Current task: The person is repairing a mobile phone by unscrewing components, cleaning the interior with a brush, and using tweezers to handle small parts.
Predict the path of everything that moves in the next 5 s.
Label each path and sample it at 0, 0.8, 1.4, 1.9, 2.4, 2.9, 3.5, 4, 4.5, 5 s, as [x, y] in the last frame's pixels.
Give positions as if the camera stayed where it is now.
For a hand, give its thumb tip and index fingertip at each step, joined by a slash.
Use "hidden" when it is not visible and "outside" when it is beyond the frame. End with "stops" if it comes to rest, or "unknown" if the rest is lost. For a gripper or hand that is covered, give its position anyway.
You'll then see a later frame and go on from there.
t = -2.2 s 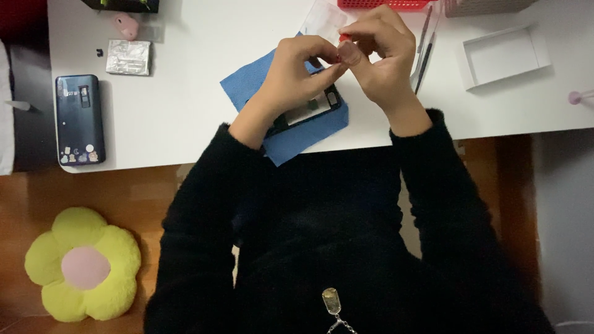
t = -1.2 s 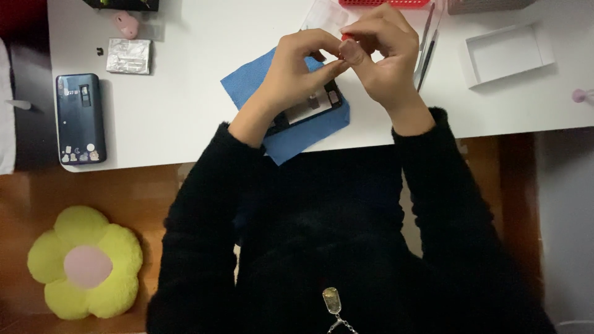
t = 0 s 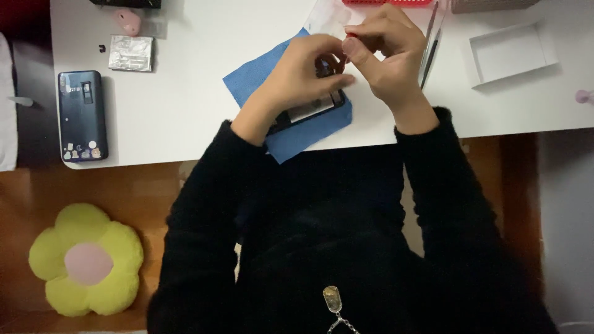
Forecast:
left hand: [346, 75]/[345, 66] [344, 68]/[349, 69] [347, 73]/[347, 67] [349, 73]/[348, 64] [355, 77]/[342, 64] [355, 78]/[341, 59] [342, 74]/[340, 73] [342, 75]/[349, 66] [344, 70]/[348, 61] [349, 74]/[354, 54]

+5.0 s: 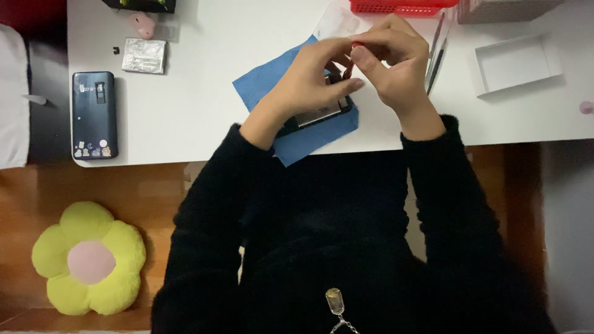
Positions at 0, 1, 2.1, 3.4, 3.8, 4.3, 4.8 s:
red precision screwdriver: [351, 66] [403, 10] hidden [357, 67] [353, 77] [394, 88] [365, 140]
opened black smartphone: [314, 114] [314, 114] [314, 114] [303, 110] [304, 113] [326, 84] [308, 108]
blue cloth: [296, 102] [296, 102] [296, 102] [300, 106] [300, 106] [304, 110] [308, 108]
small clear plastic compartment box: [338, 23] [342, 28] [348, 40] [368, 36] stops
left hand: [358, 81]/[363, 62] [337, 53]/[323, 15] [324, 59]/[341, 15] [293, 140]/[270, 98] [289, 144]/[268, 92] [301, 149]/[268, 82] [314, 162]/[273, 85]
right hand: [353, 49]/[352, 39] [411, 11]/[401, 14] [346, 49]/[365, 31] [338, 72]/[333, 62] [336, 86]/[336, 84] [367, 75]/[370, 75] [339, 130]/[343, 121]

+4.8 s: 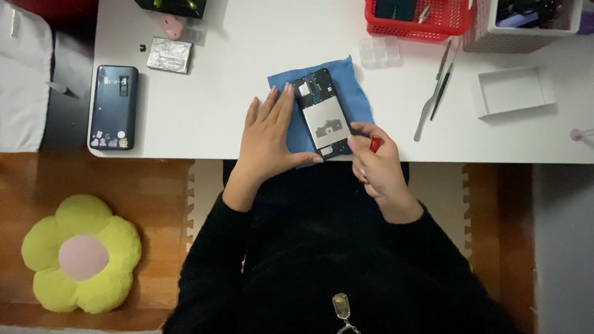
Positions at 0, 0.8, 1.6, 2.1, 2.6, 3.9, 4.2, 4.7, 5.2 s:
red precision screwdriver: [373, 148] [384, 170] [371, 104] [354, 107] [369, 111] [371, 108] [375, 112] [372, 117] [371, 116]
left hand: [324, 166]/[291, 90] [323, 157]/[296, 89] [317, 149]/[294, 84] [323, 112]/[299, 77] [311, 115]/[281, 81] [296, 91]/[285, 65] [284, 95]/[273, 68] [274, 98]/[266, 69] [304, 96]/[282, 64]
right hand: [350, 137]/[353, 129] [375, 158]/[377, 135] [356, 98]/[363, 69] [347, 95]/[347, 74] [364, 98]/[371, 74] [414, 85]/[377, 67] [419, 87]/[385, 68] [416, 91]/[385, 68] [413, 90]/[383, 69]

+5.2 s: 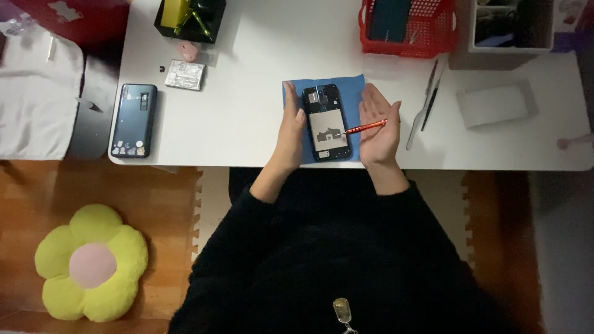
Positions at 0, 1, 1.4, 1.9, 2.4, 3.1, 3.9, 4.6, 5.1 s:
red precision screwdriver: [366, 127] [368, 127] [367, 128] [367, 128] [369, 128] [374, 127] [371, 127] [376, 126] [398, 84]
left hand: [303, 109]/[284, 81] [308, 108]/[289, 84] [306, 108]/[287, 84] [293, 107]/[276, 85] [291, 108]/[271, 86] [339, 135]/[320, 105] stops
right hand: [402, 103]/[375, 85] [401, 103]/[373, 85] [401, 105]/[372, 86] [401, 105]/[373, 85] [401, 105]/[371, 86] [377, 106]/[370, 89] [373, 108]/[363, 96] [409, 103]/[379, 94] [401, 99]/[401, 78]

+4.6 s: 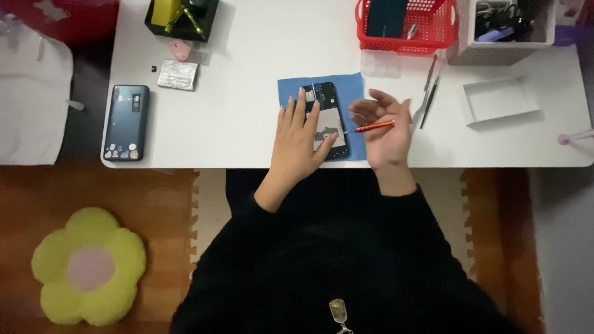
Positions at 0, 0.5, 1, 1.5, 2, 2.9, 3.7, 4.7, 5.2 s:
red precision screwdriver: [374, 126] [394, 81] [420, 67] [396, 75] stops
pink and white toothbrush: [583, 135] [583, 135] [583, 135] hidden hidden [357, 112] [345, 119] [328, 107] [329, 104]
left hand: [335, 136]/[318, 104] [334, 134]/[317, 101] [336, 134]/[319, 100] [336, 136]/[320, 101] [337, 137]/[319, 103] [340, 155]/[336, 129] stops
right hand: [407, 100]/[377, 91] [399, 95]/[399, 74] [420, 66]/[427, 66] [584, 120]/outside [509, 121]/[503, 107] [371, 116]/[373, 110] [366, 125]/[360, 120] [348, 114]/[346, 105] [346, 112]/[346, 105]

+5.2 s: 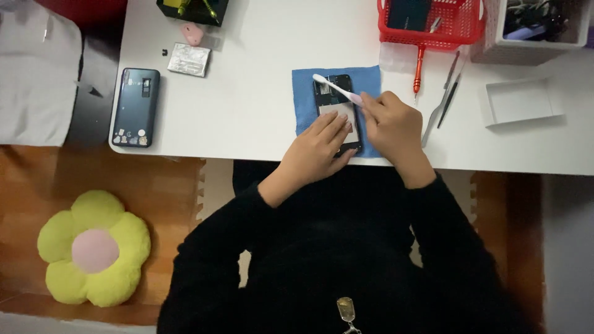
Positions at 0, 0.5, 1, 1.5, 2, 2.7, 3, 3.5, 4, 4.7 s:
pink and white toothbrush: [356, 99] [360, 117] [367, 120] [367, 120] [386, 105] [393, 93] [388, 91] [381, 96] stops
right hand: [363, 107]/[363, 100] [364, 121]/[365, 114] [369, 122]/[372, 118] [376, 117]/[378, 118] [388, 105]/[389, 103] [393, 96]/[395, 95] [387, 93]/[392, 90] [384, 98]/[387, 93] stops

